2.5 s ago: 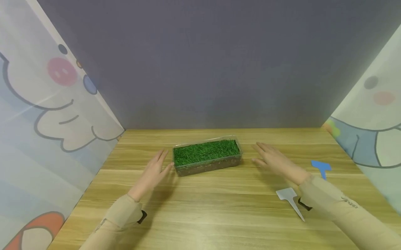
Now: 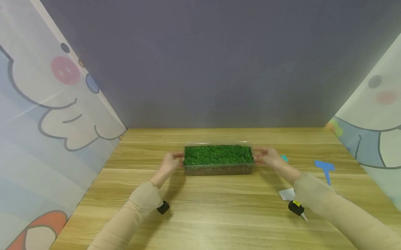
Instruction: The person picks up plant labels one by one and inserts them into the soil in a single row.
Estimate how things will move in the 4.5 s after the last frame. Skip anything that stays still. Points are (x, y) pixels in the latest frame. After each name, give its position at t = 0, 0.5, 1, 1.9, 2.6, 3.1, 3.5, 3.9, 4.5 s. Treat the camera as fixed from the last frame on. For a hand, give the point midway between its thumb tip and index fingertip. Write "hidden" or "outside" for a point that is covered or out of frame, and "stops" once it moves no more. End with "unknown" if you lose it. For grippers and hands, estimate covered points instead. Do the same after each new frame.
teal plant label: (284, 158) (284, 158) (284, 158) (284, 158) (284, 158) (284, 158) (284, 158) (284, 158) (266, 144)
right hand: (256, 155) (257, 155) (257, 155) (257, 156) (258, 156) (260, 155) (264, 148) (267, 147) (268, 150)

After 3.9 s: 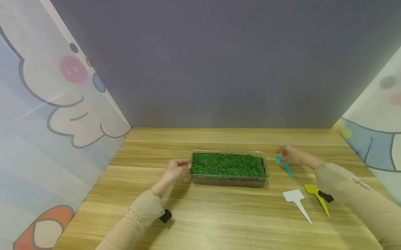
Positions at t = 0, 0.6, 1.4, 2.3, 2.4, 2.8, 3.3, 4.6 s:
teal plant label: (285, 163) (285, 163) (285, 162) (286, 163) (286, 163) (286, 162) (285, 157) (268, 139)
right hand: (281, 159) (282, 162) (284, 164) (285, 163) (285, 164) (286, 160) (285, 153) (265, 135)

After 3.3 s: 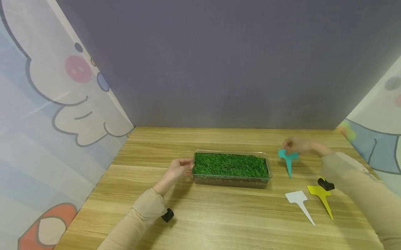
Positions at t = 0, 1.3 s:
teal plant label: (288, 158) (271, 139)
right hand: (288, 154) (268, 135)

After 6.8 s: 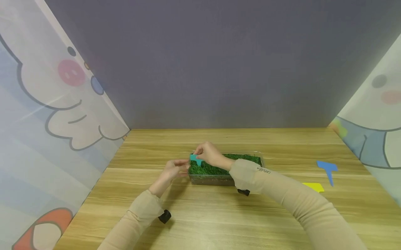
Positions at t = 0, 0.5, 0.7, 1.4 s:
right hand: (194, 159) (193, 158) (195, 156) (210, 153)

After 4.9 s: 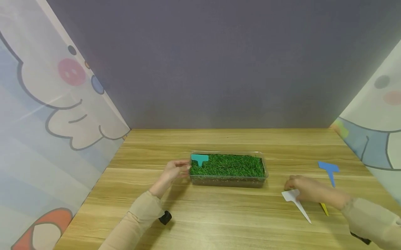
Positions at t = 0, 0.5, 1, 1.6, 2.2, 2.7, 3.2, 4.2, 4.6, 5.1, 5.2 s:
white plant label: (293, 197) (293, 198) (293, 198) (293, 197) (291, 193) (280, 186) (270, 179) (251, 164) (243, 160) (232, 156) (230, 155)
right hand: (295, 202) (295, 205) (295, 205) (296, 203) (292, 192) (282, 185) (272, 177) (254, 163) (246, 159) (234, 156) (232, 155)

